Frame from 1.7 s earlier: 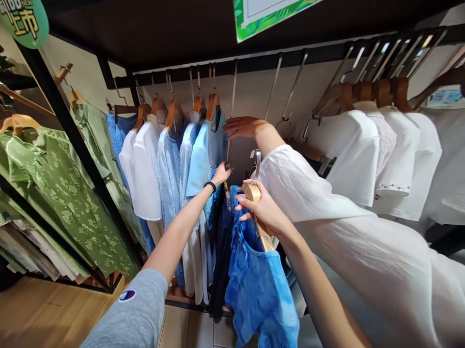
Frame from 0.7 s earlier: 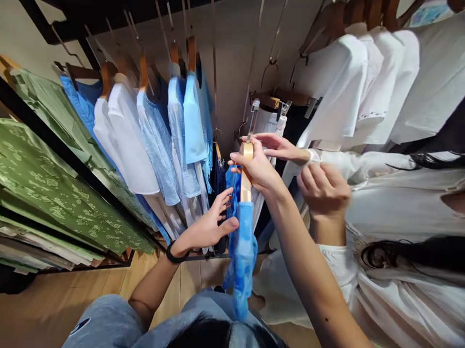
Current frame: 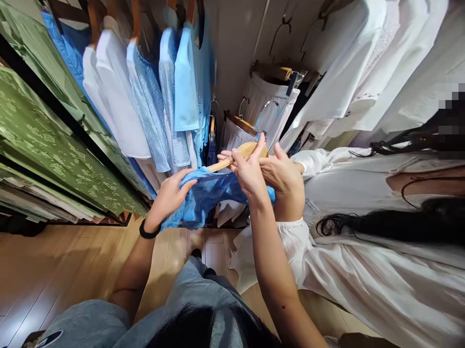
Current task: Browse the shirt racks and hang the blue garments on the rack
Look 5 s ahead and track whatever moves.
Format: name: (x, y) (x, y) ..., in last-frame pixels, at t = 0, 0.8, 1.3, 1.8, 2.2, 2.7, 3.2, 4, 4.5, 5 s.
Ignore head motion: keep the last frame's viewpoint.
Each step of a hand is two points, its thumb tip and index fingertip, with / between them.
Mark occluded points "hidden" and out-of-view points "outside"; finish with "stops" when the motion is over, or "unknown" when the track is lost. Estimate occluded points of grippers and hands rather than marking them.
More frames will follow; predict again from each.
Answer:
blue tie-dye top on a wooden hanger: (207, 193) (240, 213) stops
left hand: (195, 178)/(197, 170) (186, 181)/(193, 181) unknown
right hand: (231, 145)/(260, 133) (248, 194)/(245, 191) (248, 234)/(247, 234) (224, 261)/(221, 246) (176, 196)/(177, 199) (168, 197)/(168, 200) (216, 233)/(212, 233) outside/(254, 340) outside unknown

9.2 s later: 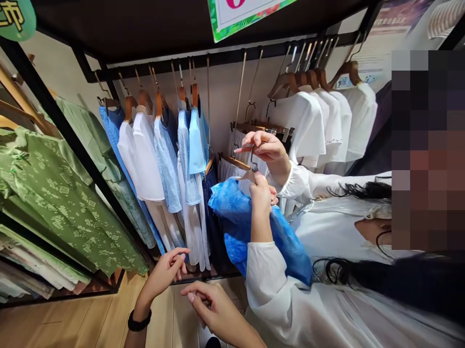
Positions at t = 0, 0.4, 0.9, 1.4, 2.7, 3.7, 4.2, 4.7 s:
left hand: (189, 252)/(192, 252) (193, 269)/(196, 267) (190, 261)/(191, 256) (179, 253)/(184, 250) (178, 251)/(184, 249) (182, 257)/(187, 255) (179, 258)/(184, 256) (178, 258)/(182, 256)
right hand: (187, 290)/(181, 296) (192, 312)/(184, 319) (188, 312)/(178, 314) (175, 300)/(171, 301) (173, 297)/(167, 299) (176, 302)/(168, 299) (173, 303)/(167, 302) (171, 301)/(165, 299)

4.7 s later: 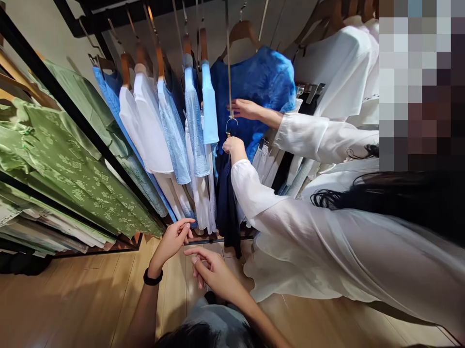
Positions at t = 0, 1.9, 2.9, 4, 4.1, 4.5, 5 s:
left hand: (193, 223)/(196, 222) (179, 218)/(184, 219) (196, 227)/(201, 227) (209, 224)/(212, 224) (209, 224)/(211, 223) (201, 225)/(206, 225) (189, 230)/(195, 230)
right hand: (189, 256)/(183, 255) (200, 141)/(205, 135) (203, 249)/(196, 247) (212, 256)/(202, 252) (212, 258)/(201, 253) (218, 230)/(209, 211) (206, 203)/(207, 182)

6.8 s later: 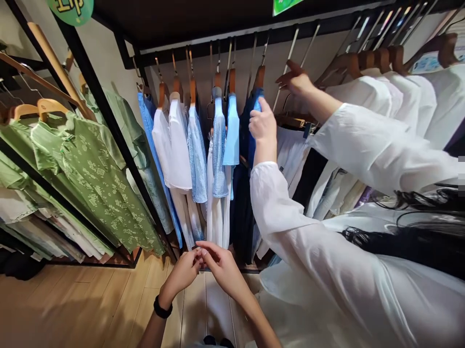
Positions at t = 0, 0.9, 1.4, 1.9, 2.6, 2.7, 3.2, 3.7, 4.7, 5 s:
left hand: (205, 254)/(208, 259) (209, 256)/(211, 262) (213, 260)/(215, 262) (209, 259)/(213, 258) (190, 225)/(195, 221) (178, 202)/(181, 196) (159, 137)/(155, 135) (153, 154)/(152, 152) (135, 201)/(140, 197) (120, 205)/(127, 203)
right hand: (202, 249)/(194, 244) (207, 248)/(198, 244) (209, 248)/(200, 243) (203, 246)/(196, 239) (215, 223)/(211, 217) (219, 221)/(214, 215) (216, 220)/(213, 214) (185, 223)/(186, 218) (133, 299)/(136, 289) (108, 292)/(112, 285)

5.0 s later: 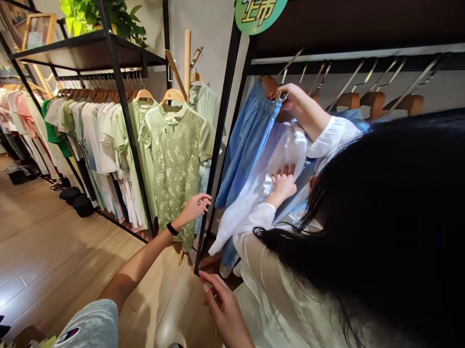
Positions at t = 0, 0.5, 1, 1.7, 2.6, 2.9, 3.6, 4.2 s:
left hand: (208, 199)/(211, 199) (185, 209)/(189, 211) (181, 207)/(185, 210) (192, 191)/(196, 193) (191, 194)/(195, 195) (187, 199)/(191, 199) (203, 200)/(207, 200) (204, 200)/(208, 200)
right hand: (204, 282)/(195, 274) (177, 273)/(173, 267) (177, 297)/(171, 291) (180, 313)/(173, 303) (172, 312)/(167, 306) (173, 308)/(168, 305) (182, 313)/(176, 304) (186, 310)/(178, 302)

